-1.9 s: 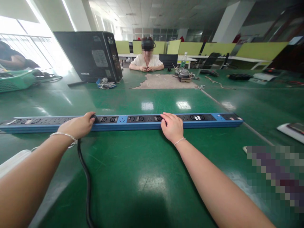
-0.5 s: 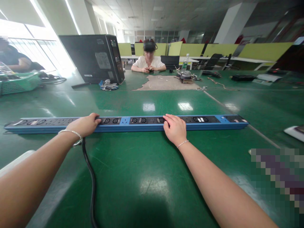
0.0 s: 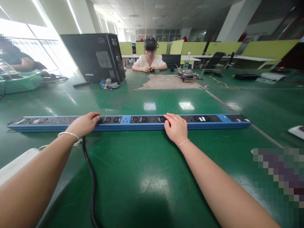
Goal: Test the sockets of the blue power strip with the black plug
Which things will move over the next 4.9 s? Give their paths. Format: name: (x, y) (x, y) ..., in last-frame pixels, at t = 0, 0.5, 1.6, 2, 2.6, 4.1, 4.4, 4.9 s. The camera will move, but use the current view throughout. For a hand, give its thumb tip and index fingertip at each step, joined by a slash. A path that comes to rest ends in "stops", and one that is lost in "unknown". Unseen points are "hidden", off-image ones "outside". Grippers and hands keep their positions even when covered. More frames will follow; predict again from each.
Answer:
black plug with cord: (97, 118) (107, 113) (124, 118) (124, 118) (125, 118) (152, 118) stops
left hand: (100, 117)/(100, 116) (108, 111)/(110, 111) (127, 116)/(124, 117) (128, 117)/(124, 117) (128, 117)/(124, 118) (152, 115)/(151, 117) (153, 114)/(151, 118) (154, 115)/(151, 114)

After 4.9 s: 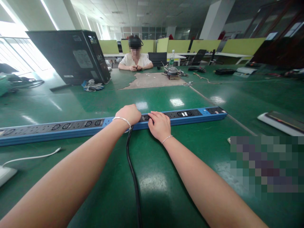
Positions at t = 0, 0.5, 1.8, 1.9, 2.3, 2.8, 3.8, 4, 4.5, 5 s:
left hand: (137, 114)/(135, 113) (140, 115)/(136, 115) (137, 112)/(134, 118) (129, 114)/(129, 116) (125, 120)/(126, 117) (125, 119)/(127, 117) (133, 123)/(130, 115) stops
right hand: (150, 119)/(147, 115) (150, 119)/(147, 115) (151, 120)/(146, 114) (151, 119)/(146, 113) (154, 119)/(146, 112) (153, 119)/(146, 112) (138, 130)/(134, 114) (137, 130)/(134, 114) (137, 131)/(135, 114) (137, 128)/(137, 116)

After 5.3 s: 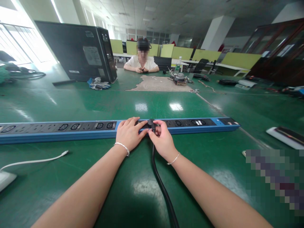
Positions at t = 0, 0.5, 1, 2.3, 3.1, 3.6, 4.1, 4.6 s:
black plug with cord: (151, 124) (152, 123) (152, 123) (187, 121) (189, 122) (189, 120) (210, 111) (213, 119)
right hand: (149, 132)/(153, 123) (151, 127)/(154, 123) (151, 126)/(153, 122) (191, 120)/(192, 121) (190, 122)/(193, 122) (191, 120)/(193, 122) (212, 113)/(212, 114) (215, 119)/(216, 120)

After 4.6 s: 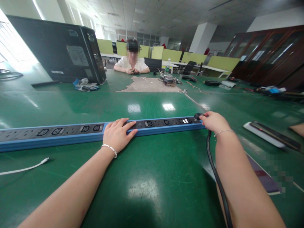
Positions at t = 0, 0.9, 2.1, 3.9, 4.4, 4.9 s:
black plug with cord: (198, 117) (198, 119) (219, 107) (204, 118) (205, 118) (218, 111)
right hand: (200, 117)/(201, 118) (199, 120)/(200, 119) (221, 110)/(222, 109) (205, 120)/(206, 117) (205, 120)/(206, 118) (222, 112)/(223, 111)

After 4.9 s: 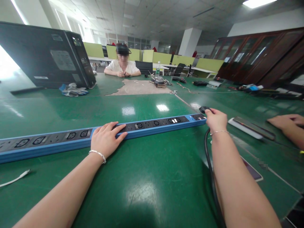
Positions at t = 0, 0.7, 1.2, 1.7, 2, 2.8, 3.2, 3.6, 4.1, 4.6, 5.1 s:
black plug with cord: (204, 110) (188, 116) (187, 116) (187, 116) (187, 117) (186, 118) (187, 118) (186, 118) (193, 111) (172, 116) (166, 119)
right hand: (207, 110)/(209, 109) (190, 116)/(190, 116) (190, 116)/(190, 115) (189, 116)/(190, 115) (189, 116)/(189, 116) (188, 119)/(188, 119) (188, 119)/(189, 118) (188, 119)/(189, 118) (198, 112)/(199, 110) (175, 115)/(174, 115) (169, 118)/(167, 115)

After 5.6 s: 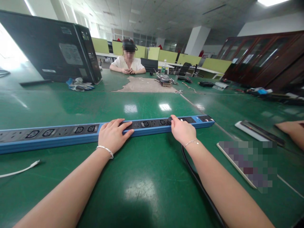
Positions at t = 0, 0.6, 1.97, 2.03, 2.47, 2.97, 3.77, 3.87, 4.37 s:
black plug with cord: (171, 120) (171, 120) (172, 117) (179, 111) (161, 115) (139, 120) (134, 123) stops
right hand: (172, 122)/(171, 117) (172, 123)/(173, 117) (177, 118)/(175, 112) (181, 115)/(179, 108) unknown

